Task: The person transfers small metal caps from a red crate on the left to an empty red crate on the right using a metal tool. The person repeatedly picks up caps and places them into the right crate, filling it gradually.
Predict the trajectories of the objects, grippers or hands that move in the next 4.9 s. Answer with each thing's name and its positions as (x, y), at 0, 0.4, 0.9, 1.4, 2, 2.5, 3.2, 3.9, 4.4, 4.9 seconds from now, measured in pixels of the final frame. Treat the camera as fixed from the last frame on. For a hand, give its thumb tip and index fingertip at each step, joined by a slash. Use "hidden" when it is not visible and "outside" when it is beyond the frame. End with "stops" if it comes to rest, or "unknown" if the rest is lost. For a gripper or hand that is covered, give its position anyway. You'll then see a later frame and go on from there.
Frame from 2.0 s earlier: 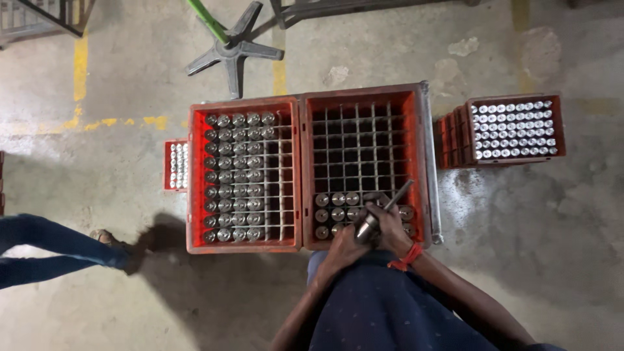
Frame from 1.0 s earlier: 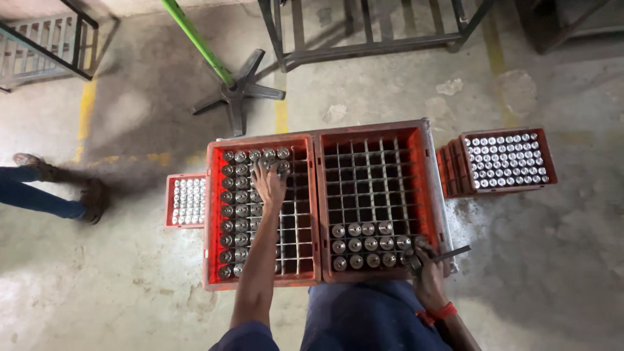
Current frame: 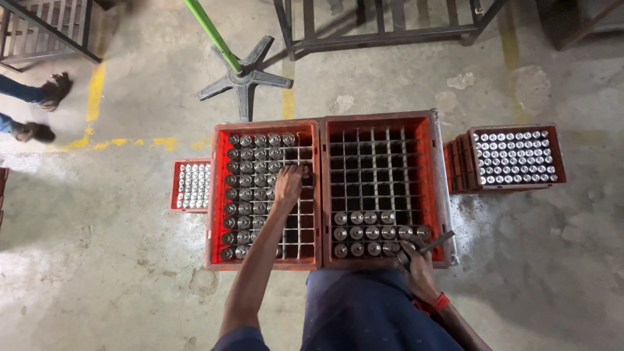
metal rod tool: (425, 248) (410, 242) (410, 228) (414, 228) (456, 229) (449, 255) (410, 230) (458, 217) (469, 238) (426, 238)
cylindrical steel cap: (300, 172) (314, 214) (344, 232) (390, 250) (403, 218) stops
cylindrical steel cap: (289, 139) (289, 139) (289, 139) (289, 139) (289, 139) (288, 142) (343, 227) (398, 238) (420, 217) (420, 217)
left hand: (301, 170)/(306, 156) (339, 214)/(330, 202) (364, 234)/(352, 227) (396, 261)/(386, 250) (378, 234)/(391, 215) (295, 142)/(282, 127) (360, 227)/(354, 220) (398, 250)/(394, 224) (352, 233)/(351, 223) (278, 239)/(262, 227)
right hand: (398, 259)/(400, 238) (389, 245)/(389, 231) (392, 227)/(389, 220) (387, 226)/(384, 221) (433, 220)/(431, 214) (423, 246)/(421, 236) (391, 228)/(385, 222) (432, 204)/(430, 198) (444, 227)/(443, 219) (396, 253)/(398, 230)

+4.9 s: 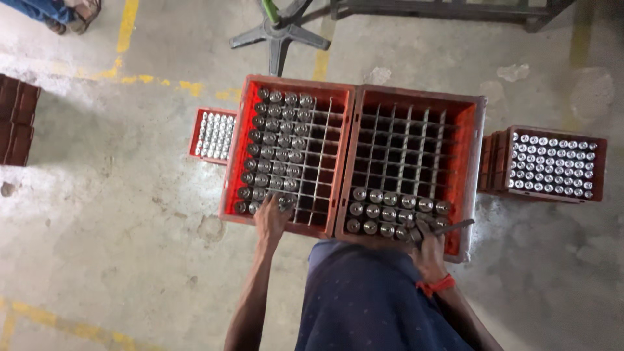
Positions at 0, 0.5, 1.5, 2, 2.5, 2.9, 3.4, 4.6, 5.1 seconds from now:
metal rod tool: (443, 230) (418, 218) (458, 220) (440, 227) (417, 229) (421, 218) (472, 217) (426, 222) (440, 221)
cylindrical steel cap: (289, 200) (349, 208) (359, 183) stops
cylindrical steel cap: (284, 215) (284, 215) (284, 215) (286, 213) (305, 198) (386, 236) (378, 192) (379, 184) (379, 184)
cylindrical steel cap: (291, 184) (291, 184) (291, 184) (291, 184) (291, 184) (291, 184) (291, 184) (341, 197) (409, 241)
left hand: (293, 203)/(280, 189) (356, 214)/(355, 202) (352, 194)/(362, 178) (293, 210)/(281, 201) (318, 193)/(313, 195) (387, 244)/(382, 230) (375, 201)/(373, 181) (352, 202)/(346, 198) (414, 254)/(411, 240)
right hand: (408, 239)/(415, 217) (398, 213)/(395, 208) (435, 209)/(434, 204) (411, 236)/(412, 216) (400, 225)/(403, 211) (396, 210)/(395, 206) (441, 206)/(445, 197) (405, 213)/(402, 207) (416, 217)/(414, 210)

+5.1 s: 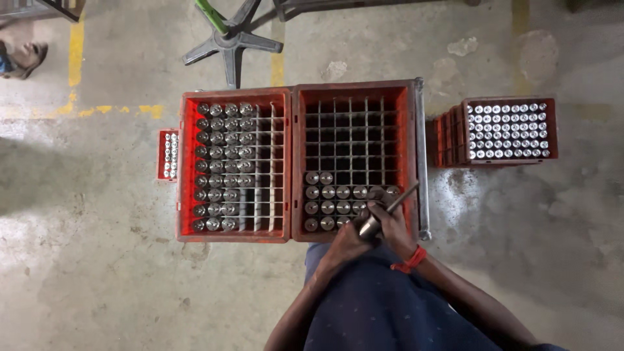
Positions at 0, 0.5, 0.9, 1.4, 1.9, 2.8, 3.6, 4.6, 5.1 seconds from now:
metal rod tool: (395, 204) (440, 195) (426, 209) (413, 214) (378, 188) (431, 193) (418, 203) (431, 184) (433, 197)
cylindrical steel cap: (369, 228) (339, 178) (346, 180) stops
cylindrical steel cap: (247, 181) (247, 181) (246, 181) (238, 187) (338, 216) (362, 182) stops
cylindrical steel cap: (247, 167) (247, 167) (247, 167) (247, 167) (247, 167) (247, 167) (239, 175) (368, 196) (380, 180)
left hand: (377, 240)/(373, 226) (337, 189)/(343, 172) (269, 188)/(264, 180) (246, 191)/(232, 182) (346, 220)/(341, 214) (351, 194)/(363, 179) (244, 181)/(232, 171) (363, 211)/(371, 185) (318, 179)/(321, 169)
right hand: (371, 204)/(369, 197) (410, 207)/(408, 194) (402, 203)/(402, 196) (386, 223)/(388, 207) (352, 187)/(350, 182) (408, 184)/(408, 178) (392, 206)/(393, 192) (401, 194)/(403, 173) (410, 191)/(410, 183)

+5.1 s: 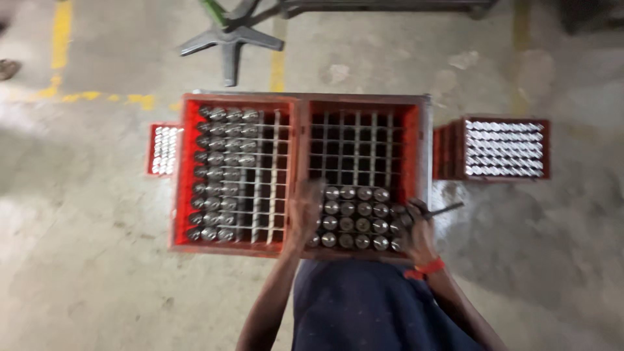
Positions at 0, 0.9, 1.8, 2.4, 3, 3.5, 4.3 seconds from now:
metal rod tool: (432, 214) (399, 208) (448, 205) (435, 217) (402, 215) (381, 209) (405, 211)
cylindrical steel cap: (248, 159) (320, 200) (389, 204) (398, 196) stops
cylindrical steel cap: (249, 145) (249, 145) (249, 145) (249, 146) (298, 186) (356, 229) (316, 176)
left hand: (317, 188)/(321, 178) (336, 201)/(329, 194) (372, 217)/(391, 197) (257, 144)/(240, 131) (313, 185)/(311, 189) (359, 234)/(357, 221) (282, 158)/(287, 151)
right hand: (410, 206)/(409, 198) (376, 204)/(372, 202) (425, 193)/(425, 184) (412, 207)/(411, 198) (379, 211)/(377, 205) (357, 205)/(357, 199) (380, 201)/(378, 194)

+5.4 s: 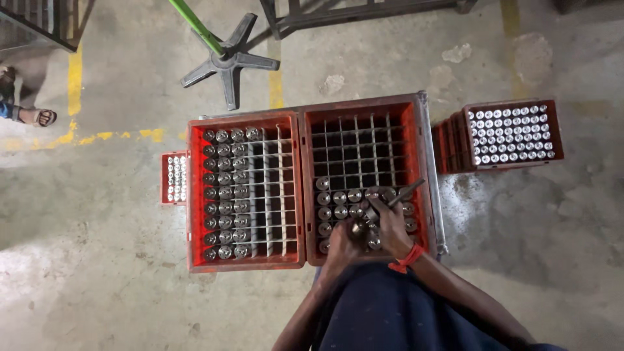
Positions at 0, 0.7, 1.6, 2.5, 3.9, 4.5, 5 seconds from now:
metal rod tool: (396, 200) (421, 189) (419, 213) (387, 201) (422, 214) (392, 199) (393, 204)
cylindrical steel cap: (359, 228) (322, 171) stops
cylindrical steel cap: (253, 134) (253, 134) (247, 139) (366, 228) (319, 154) stops
cylindrical steel cap: (241, 207) (241, 207) (241, 207) (241, 207) (228, 214) (361, 225) (367, 225)
left hand: (366, 232)/(360, 222) (320, 187)/(332, 163) (260, 136)/(246, 127) (373, 242)/(371, 231) (243, 215)/(225, 208) (369, 234)/(362, 219) (368, 233)/(366, 222)
right hand: (371, 200)/(368, 198) (399, 185)/(399, 177) (399, 210)/(394, 205) (367, 205)/(366, 196) (397, 227)/(395, 206) (368, 198)/(364, 195) (370, 202)/(368, 197)

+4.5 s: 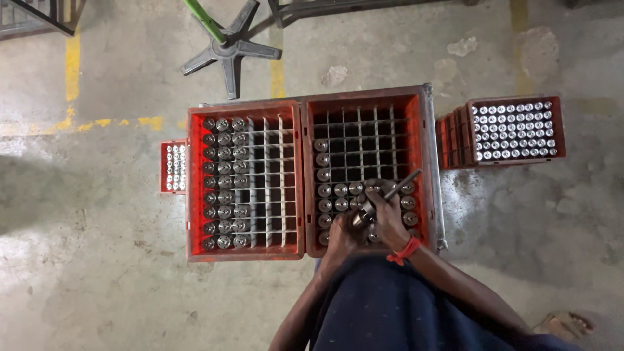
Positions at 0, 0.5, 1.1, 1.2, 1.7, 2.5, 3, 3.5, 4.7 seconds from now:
metal rod tool: (393, 192) (394, 198) (429, 179) (424, 184) (429, 193) (394, 188) (394, 197) (441, 179) (403, 202)
cylindrical steel cap: (361, 218) (367, 219) (320, 130) stops
cylindrical steel cap: (241, 212) (241, 212) (241, 212) (241, 212) (224, 213) (357, 219) (371, 222) (321, 124) (318, 112)
left hand: (369, 227)/(362, 212) (368, 227)/(366, 215) (320, 129)/(328, 104) (315, 140)/(329, 116) (245, 212)/(231, 203) (364, 222)/(360, 212) (375, 241)/(372, 225) (324, 131)/(322, 102) (264, 210)/(252, 204)
right hand: (369, 191)/(366, 188) (371, 195)/(369, 190) (394, 178)/(397, 165) (392, 180)/(396, 169) (403, 210)/(398, 187) (370, 189)/(365, 185) (370, 196)/(367, 192) (416, 165)/(415, 160) (380, 219)/(374, 202)

